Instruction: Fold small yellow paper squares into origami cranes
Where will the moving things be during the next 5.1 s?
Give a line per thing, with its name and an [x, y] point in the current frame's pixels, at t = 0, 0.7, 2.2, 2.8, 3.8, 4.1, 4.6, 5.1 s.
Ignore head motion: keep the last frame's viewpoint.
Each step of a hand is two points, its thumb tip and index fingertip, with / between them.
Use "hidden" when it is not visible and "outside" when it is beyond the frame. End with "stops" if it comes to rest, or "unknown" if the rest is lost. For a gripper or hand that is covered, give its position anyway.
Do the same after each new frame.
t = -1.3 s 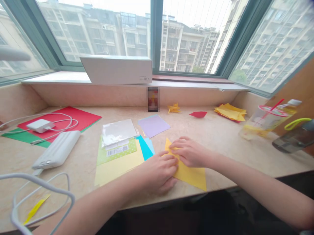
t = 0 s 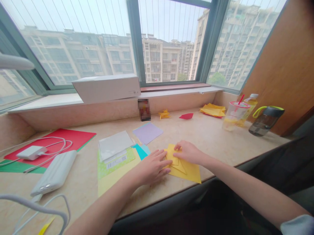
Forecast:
left hand: [169, 170]/[173, 165] [168, 165]/[172, 161] [168, 167]/[175, 161] [167, 169]/[176, 164] [167, 170]/[176, 164] [169, 172]/[175, 165] [169, 171]/[176, 164] [169, 169]/[177, 159]
right hand: [175, 154]/[175, 151] [173, 155]/[170, 156] [178, 166]/[175, 168] [178, 161]/[175, 163] [174, 156]/[173, 158] [176, 160]/[173, 161] [180, 161]/[176, 163] [181, 161]/[176, 162]

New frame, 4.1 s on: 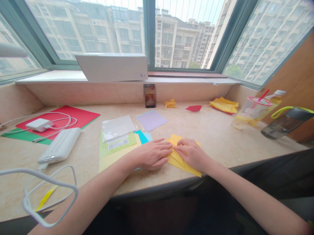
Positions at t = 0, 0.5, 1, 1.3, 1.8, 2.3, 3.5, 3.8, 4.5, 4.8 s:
folded yellow origami paper: [175, 153] [176, 153] [176, 153] [175, 152] [175, 149] [168, 149] [174, 149] [169, 136] [158, 122] [162, 123]
left hand: [168, 161]/[176, 155] [169, 160]/[176, 155] [169, 158]/[178, 149] [169, 156]/[178, 150] [171, 154]/[178, 153] [161, 152]/[167, 151] [170, 146]/[170, 140] [165, 137]/[164, 137] [157, 124]/[154, 125] [161, 124]/[158, 117]
right hand: [178, 150]/[173, 151] [181, 151]/[176, 153] [182, 152]/[177, 152] [182, 152]/[176, 151] [177, 153]/[174, 150] [170, 152]/[166, 145] [182, 151]/[179, 152] [182, 144]/[178, 147] [168, 127]/[162, 128] [169, 128]/[168, 130]

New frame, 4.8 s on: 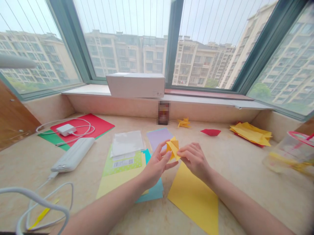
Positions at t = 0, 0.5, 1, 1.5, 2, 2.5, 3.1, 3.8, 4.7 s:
folded yellow origami paper: [173, 149] [172, 152] [173, 154] [173, 153] [170, 158] [172, 157] [174, 157] [177, 163] [175, 166]
left hand: [172, 152]/[170, 141] [172, 152]/[170, 146] [173, 152]/[170, 147] [171, 150]/[171, 148] [177, 162]/[172, 148] [173, 162]/[175, 148] [175, 161]/[176, 146] [169, 172]/[181, 163] [178, 167]/[180, 164]
right hand: [180, 156]/[179, 158] [178, 161]/[177, 162] [176, 164]/[174, 164] [182, 153]/[177, 155] [181, 164]/[174, 160] [181, 161]/[176, 159] [181, 159]/[176, 160] [184, 160]/[177, 156] [180, 162]/[176, 159]

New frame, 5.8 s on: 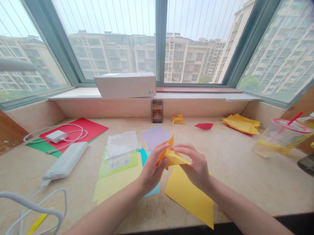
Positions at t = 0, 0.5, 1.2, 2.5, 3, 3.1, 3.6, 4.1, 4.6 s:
folded yellow origami paper: [172, 155] [174, 159] [174, 158] [177, 164] [170, 154] [172, 155] [169, 159] [166, 156] [169, 152]
left hand: [166, 159]/[169, 147] [169, 160]/[170, 144] [173, 156]/[176, 151] [176, 162]/[178, 162] [170, 153]/[170, 149] [171, 154]/[172, 149] [169, 152]/[168, 156] [165, 149]/[164, 148] [165, 149]/[167, 148]
right hand: [176, 159]/[173, 151] [178, 154]/[174, 154] [177, 150]/[174, 149] [179, 149]/[178, 150] [171, 154]/[172, 147] [172, 154]/[171, 151] [170, 156]/[170, 153] [168, 161]/[167, 157] [176, 155]/[172, 154]

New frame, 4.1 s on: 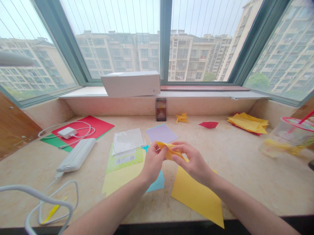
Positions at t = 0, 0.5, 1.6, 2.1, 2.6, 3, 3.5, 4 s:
folded yellow origami paper: [170, 152] [174, 149] [177, 154] [180, 156] [181, 157] [181, 159] [181, 154] [184, 147]
left hand: [170, 145]/[168, 145] [170, 146]/[171, 145] [176, 155]/[178, 157] [174, 153]/[179, 159] [176, 156]/[178, 162] [179, 159]/[180, 163] [177, 153]/[177, 157] [176, 150]/[176, 149]
right hand: [173, 157]/[171, 153] [181, 152]/[177, 150] [181, 151]/[179, 147] [182, 150]/[180, 151] [181, 152]/[181, 156] [180, 156]/[181, 161] [181, 153]/[178, 155] [190, 145]/[188, 148]

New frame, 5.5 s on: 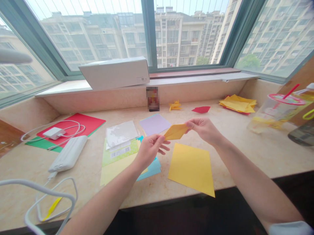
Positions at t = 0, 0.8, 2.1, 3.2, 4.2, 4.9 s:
folded yellow origami paper: [176, 132] [162, 127] [169, 137] [155, 137] [167, 139] [168, 142]
left hand: [166, 136]/[168, 141] [151, 126]/[161, 131] [158, 130]/[161, 134] [156, 130]/[156, 131] [168, 140]/[164, 133] [167, 138]/[171, 138]
right hand: [186, 123]/[183, 127] [177, 133]/[174, 131] [174, 135]/[173, 139] [145, 112]/[144, 107] [172, 138]/[172, 134] [172, 139]/[171, 139]

